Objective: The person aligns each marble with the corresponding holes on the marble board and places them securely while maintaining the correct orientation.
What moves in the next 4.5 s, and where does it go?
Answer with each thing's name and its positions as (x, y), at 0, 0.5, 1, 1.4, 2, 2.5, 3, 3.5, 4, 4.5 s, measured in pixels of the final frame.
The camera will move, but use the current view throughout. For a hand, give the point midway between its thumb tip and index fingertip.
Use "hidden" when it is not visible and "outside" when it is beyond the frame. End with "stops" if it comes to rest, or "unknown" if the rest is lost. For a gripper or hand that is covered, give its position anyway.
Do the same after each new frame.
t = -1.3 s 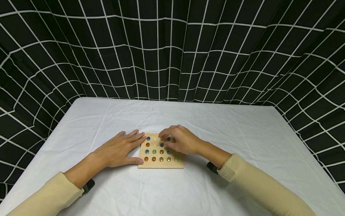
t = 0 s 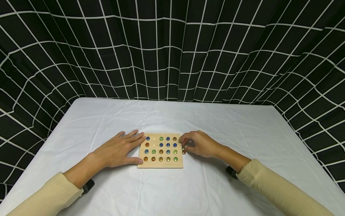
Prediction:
pale green glass marble: (183, 148) (183, 145) (176, 143) (167, 143) (156, 143) stops
right hand: (185, 147) (184, 145) (178, 141) (169, 141) (158, 141) (156, 142) (165, 138) (181, 142) (185, 148) (185, 150)

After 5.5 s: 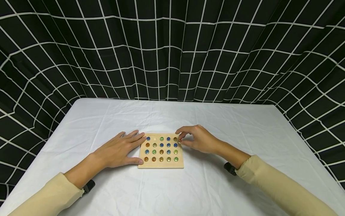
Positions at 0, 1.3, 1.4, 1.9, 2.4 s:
amber glass marble: (180, 142) (156, 139) stops
right hand: (182, 140) (157, 137) stops

